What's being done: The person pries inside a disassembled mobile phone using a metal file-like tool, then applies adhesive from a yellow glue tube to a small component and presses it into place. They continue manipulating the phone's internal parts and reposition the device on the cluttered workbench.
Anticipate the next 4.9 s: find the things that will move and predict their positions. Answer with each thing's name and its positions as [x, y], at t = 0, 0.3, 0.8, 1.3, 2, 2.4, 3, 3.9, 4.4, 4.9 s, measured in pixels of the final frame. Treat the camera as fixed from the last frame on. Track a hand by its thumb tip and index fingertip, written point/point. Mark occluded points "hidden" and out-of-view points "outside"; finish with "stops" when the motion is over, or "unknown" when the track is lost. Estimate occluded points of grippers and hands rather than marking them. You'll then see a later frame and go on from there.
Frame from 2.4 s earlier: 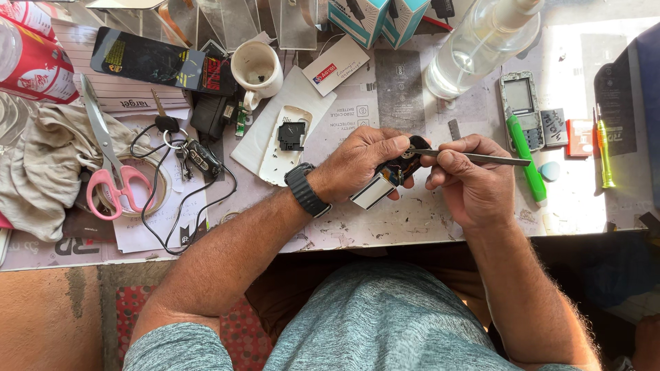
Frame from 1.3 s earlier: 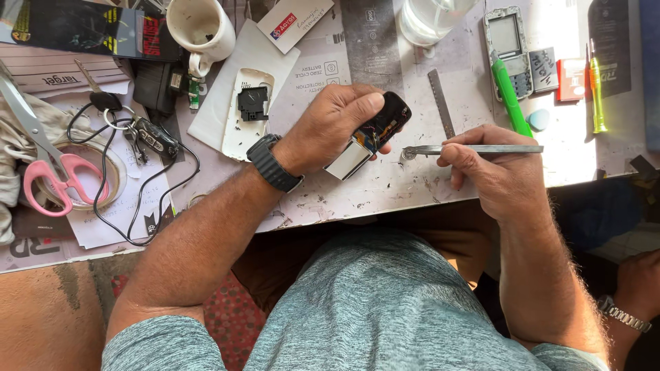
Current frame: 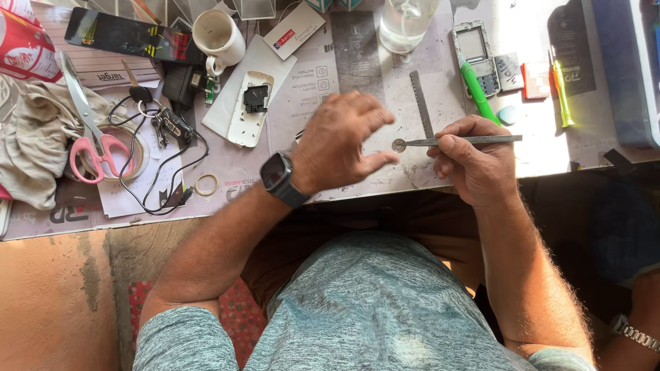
black disassembled phone body: hidden [317, 133] [317, 133] [345, 126] [355, 123] [347, 126] [341, 132] [342, 130] [351, 123] [348, 112]
metal tweezers: [461, 141] [478, 140] [512, 157] [469, 147] [469, 144] [462, 135] [450, 117] stops
small round metal speaker: [398, 145] [396, 146] [397, 161] stops
left hand: [393, 160]/[388, 122] [401, 157]/[397, 141] [388, 178]/[394, 132] [344, 150]/[340, 113] [354, 142]/[356, 127] [343, 148]/[343, 132] [335, 154]/[332, 142] [333, 144]/[326, 138] [343, 133]/[337, 132] [348, 101]/[341, 96]
right hand: [449, 139]/[448, 136] [469, 134]/[468, 137] [484, 147]/[493, 147] [446, 150]/[459, 135] [452, 140]/[465, 133] [462, 135]/[452, 116] [517, 152]/[531, 138] unknown

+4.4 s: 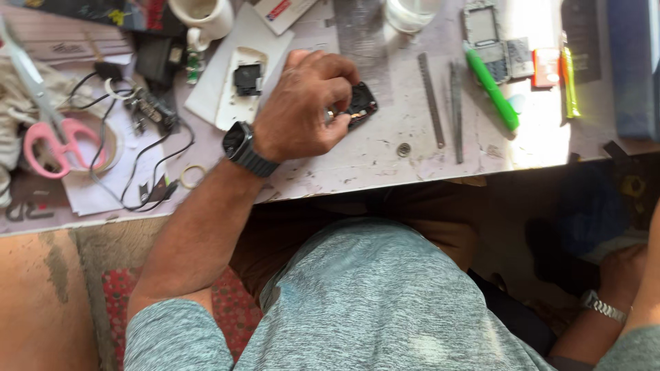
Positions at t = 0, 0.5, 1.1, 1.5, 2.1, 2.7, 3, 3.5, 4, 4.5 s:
metal tweezers: [456, 111] [456, 111] [456, 111] [456, 111] [456, 111] [468, 109] [477, 90] stops
yellow glue tube: hidden [613, 61] [423, 126] [428, 132] [513, 123] [557, 128] [478, 140] [446, 149] [459, 136] [454, 143]
small black tube cap: hidden hidden [377, 122] hidden hidden [545, 92] [446, 115] [442, 109] [438, 103] [433, 113]
flat metal saw blade: [431, 100] [431, 100] [431, 100] [431, 100] [431, 100] [456, 104] [462, 85] stops
left hand: [342, 118]/[336, 117] [352, 84]/[345, 79] [377, 129]/[381, 115] [379, 115]/[374, 118] [395, 137]/[399, 114] [461, 87]/[449, 91] [434, 132]/[450, 100] [435, 124]/[409, 126] [390, 92]/[396, 64] [382, 118]/[397, 99]

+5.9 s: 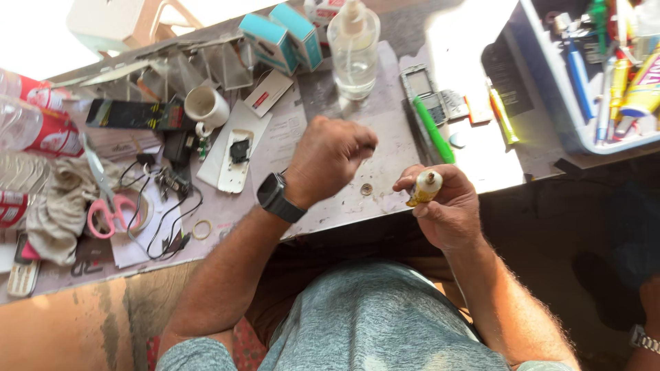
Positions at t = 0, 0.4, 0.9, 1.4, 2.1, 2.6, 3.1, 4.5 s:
yellow glue tube: [425, 189] [438, 172] [423, 104] [442, 111] [439, 177] [401, 192] [388, 167] [375, 171]
small black tube cap: hidden [405, 145] hidden hidden hidden [374, 117] stops
left hand: [370, 151]/[374, 148] [400, 149]/[409, 138] [446, 160]/[450, 147] [463, 178]/[460, 161] [382, 158]/[385, 155] [404, 191]/[419, 179] [388, 184]/[386, 156] [370, 183]/[373, 168]
right hand: [422, 210]/[425, 179] [445, 194]/[441, 161] [400, 149]/[399, 130] [402, 144]/[406, 122] [420, 198]/[406, 166] [402, 217]/[383, 205] [406, 182]/[398, 146] [411, 185]/[404, 156]

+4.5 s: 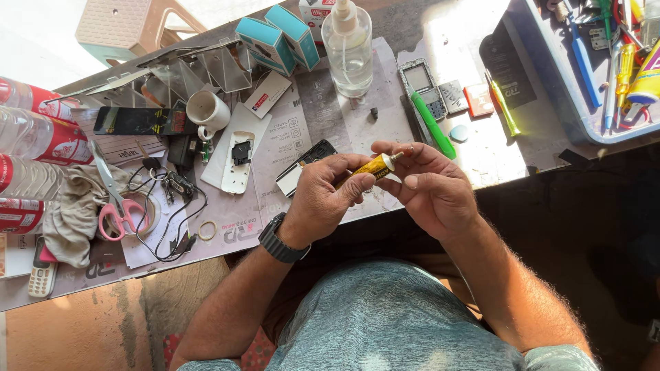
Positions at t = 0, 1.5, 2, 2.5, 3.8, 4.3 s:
yellow glue tube: [375, 168] [400, 182] [405, 168] [398, 171] [386, 173] [360, 165]
left hand: [370, 179]/[374, 164] [407, 187]/[402, 163] [406, 189]/[396, 147] [416, 178]/[409, 153] [392, 190]/[387, 183] [369, 195]/[363, 188]
right hand: [412, 181]/[404, 151] [457, 200]/[460, 146] [402, 188]/[445, 151] [400, 187]/[448, 155] [396, 202]/[418, 154] [406, 232]/[395, 185]

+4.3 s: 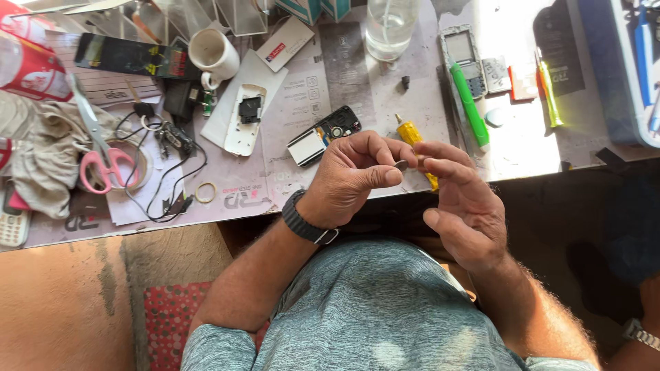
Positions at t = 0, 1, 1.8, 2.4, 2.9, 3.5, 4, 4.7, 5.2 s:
small round metal speaker: [399, 164] [388, 172] [379, 161] [372, 154] [376, 166] [381, 175] [379, 175] [377, 184] [372, 175]
left hand: [395, 176]/[388, 167] [382, 179]/[385, 154] [376, 170]/[373, 136] [371, 163]/[367, 133] [374, 180]/[371, 145] [382, 198]/[376, 167] [374, 190]/[372, 161] [365, 181]/[371, 165] [363, 180]/[368, 163]
right hand: [428, 219]/[427, 168] [404, 227]/[404, 144] [389, 217]/[388, 149] [389, 214]/[380, 159] [404, 208]/[390, 169] [410, 211]/[393, 182] [415, 215]/[391, 170] [407, 205]/[377, 174] [401, 190]/[374, 171]

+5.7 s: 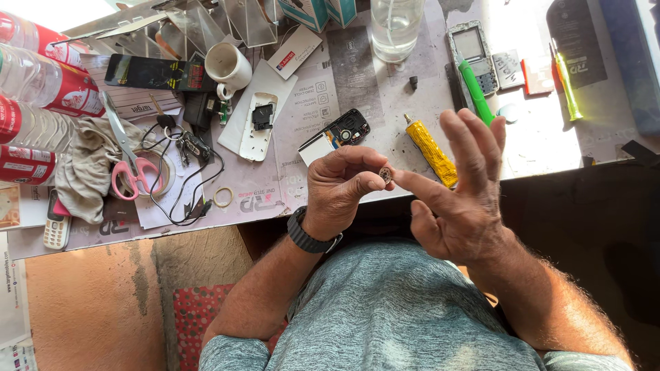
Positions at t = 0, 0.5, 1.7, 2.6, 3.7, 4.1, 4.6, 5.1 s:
black disassembled phone body: [334, 137] [334, 137] [334, 137] [334, 137] [334, 137] [334, 137] [341, 131] [350, 132]
small round metal speaker: [386, 174] [383, 171] [387, 176] [390, 176] [427, 164] [412, 178] [385, 169] [385, 162]
left hand: [376, 179]/[379, 159] [374, 177]/[377, 157] [375, 172]/[387, 163] [377, 172]/[385, 140] [350, 167]/[345, 138] [344, 162]/[330, 140] [348, 144]/[351, 111] [354, 146]/[371, 106]
right hand: [417, 193]/[394, 174] [415, 183]/[389, 173] [407, 181]/[396, 174] [398, 192]/[409, 148] [433, 167]/[452, 131] [416, 181]/[428, 148] [387, 179]/[377, 145] [390, 171]/[387, 131]

